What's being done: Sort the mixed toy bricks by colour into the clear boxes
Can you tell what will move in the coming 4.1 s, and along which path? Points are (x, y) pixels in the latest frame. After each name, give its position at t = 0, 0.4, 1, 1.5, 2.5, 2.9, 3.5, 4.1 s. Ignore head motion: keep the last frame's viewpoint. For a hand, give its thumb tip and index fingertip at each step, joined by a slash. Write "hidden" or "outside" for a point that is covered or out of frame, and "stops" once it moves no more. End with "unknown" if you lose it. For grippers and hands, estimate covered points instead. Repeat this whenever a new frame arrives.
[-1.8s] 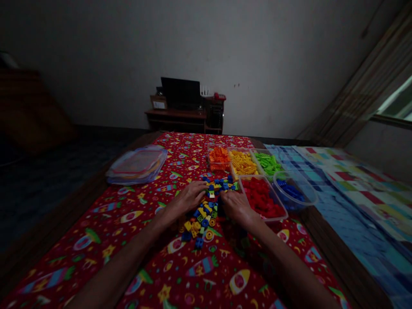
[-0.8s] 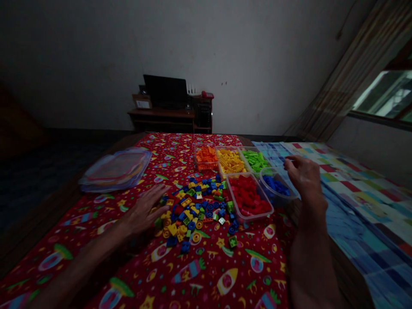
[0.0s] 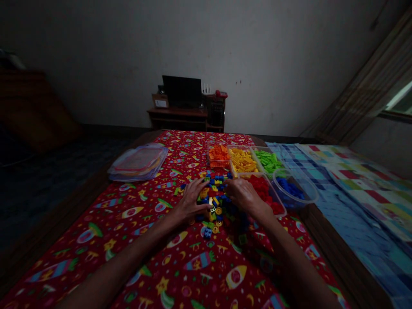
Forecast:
left hand: (211, 204)/(208, 183) (195, 196)/(196, 199) (196, 196)/(202, 195) (199, 194)/(203, 190) (195, 192)/(200, 186) (193, 192)/(197, 183) (199, 190)/(201, 187) (252, 261)/(256, 260)
right hand: (231, 192)/(224, 189) (208, 206)/(207, 201) (210, 197)/(205, 190) (214, 191)/(207, 190) (225, 190)/(218, 191) (205, 208)/(200, 207) (239, 172)/(236, 166) (281, 167)/(278, 164)

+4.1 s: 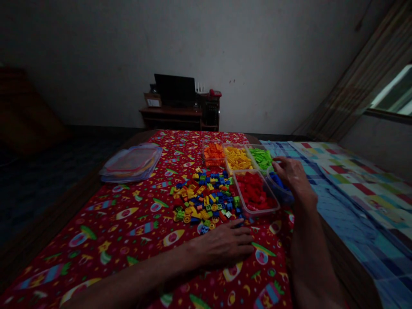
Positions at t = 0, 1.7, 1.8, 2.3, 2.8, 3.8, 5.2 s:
green toy brick: hidden hidden hidden (209, 186) (199, 184) hidden hidden
left hand: (248, 254)/(252, 253) (207, 195)/(212, 196) (206, 196)/(212, 196) (212, 194)/(212, 180) (206, 189)/(204, 180) (195, 186)/(201, 181) (203, 191)/(206, 180)
right hand: (274, 163)/(271, 161) (225, 199)/(223, 201) (224, 202)/(223, 201) (213, 186)/(206, 177) (217, 182)/(209, 176) (255, 147)/(257, 144) (210, 193)/(204, 190)

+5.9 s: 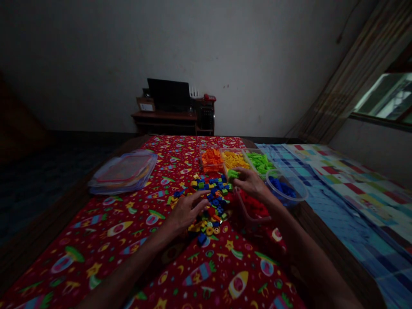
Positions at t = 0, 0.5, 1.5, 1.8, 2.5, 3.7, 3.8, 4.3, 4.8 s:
bunch of green toy bricks: hidden hidden hidden hidden hidden (214, 184) (214, 184) (212, 188) (206, 193)
left hand: (207, 200)/(211, 194) (190, 189)/(194, 186) (181, 190)/(185, 183) (182, 190)/(185, 182) (192, 198)/(199, 197) (194, 191)/(192, 183) (195, 192)/(197, 183) (195, 198)/(204, 188) (200, 193)/(197, 180)
right hand: (234, 181)/(227, 177) (260, 153)/(257, 153) (211, 188)/(206, 185) (227, 187)/(221, 190) (217, 183)/(220, 179) (213, 191)/(210, 184) (211, 192)/(207, 183) (208, 193)/(208, 189) (200, 201)/(194, 191)

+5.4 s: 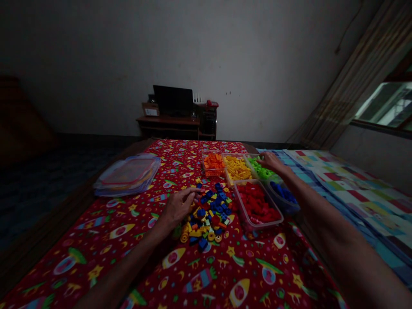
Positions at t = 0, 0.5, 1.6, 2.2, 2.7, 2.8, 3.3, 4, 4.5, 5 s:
left hand: (195, 193)/(202, 192) (191, 194)/(196, 192) (196, 204)/(202, 199) (187, 201)/(193, 196) (187, 209)/(191, 205) (189, 206)/(191, 202) (193, 204)/(196, 199) (201, 199)/(198, 202) (220, 229)/(225, 221) (230, 243)/(233, 242)
right hand: (257, 161)/(258, 159) (240, 163)/(237, 162) (210, 206)/(203, 204) (213, 202)/(208, 200) (205, 210)/(201, 207) (206, 212)/(201, 206) (208, 206)/(205, 207) (209, 199)/(206, 202) (286, 175)/(285, 176) (250, 178)/(246, 181)

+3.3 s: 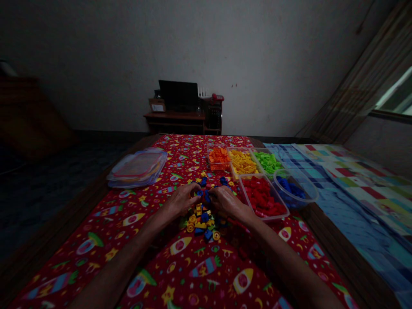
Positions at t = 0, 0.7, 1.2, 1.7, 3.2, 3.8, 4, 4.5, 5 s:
left hand: (198, 196)/(201, 192) (206, 191)/(203, 194) (224, 220)/(229, 213) (234, 234)/(237, 233) (201, 197)/(207, 186) (202, 196)/(207, 189) (202, 196)/(207, 190) (201, 195)/(207, 190) (205, 204)/(209, 201)
right hand: (213, 199)/(210, 200) (214, 192)/(210, 194) (293, 168)/(292, 170) (255, 171)/(250, 174) unknown

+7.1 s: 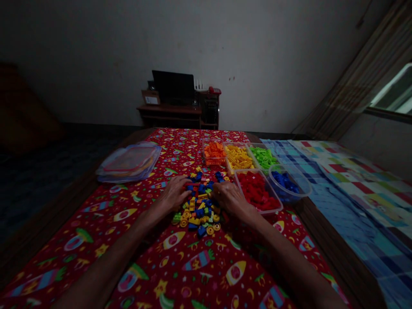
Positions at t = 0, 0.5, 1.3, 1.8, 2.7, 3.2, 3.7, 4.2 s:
left hand: (190, 190)/(192, 185) (194, 202)/(194, 200) (191, 183)/(194, 183) (181, 190)/(183, 187) (193, 187)/(193, 189) (178, 200)/(182, 195) (178, 190)/(182, 187) (183, 191)/(184, 193)

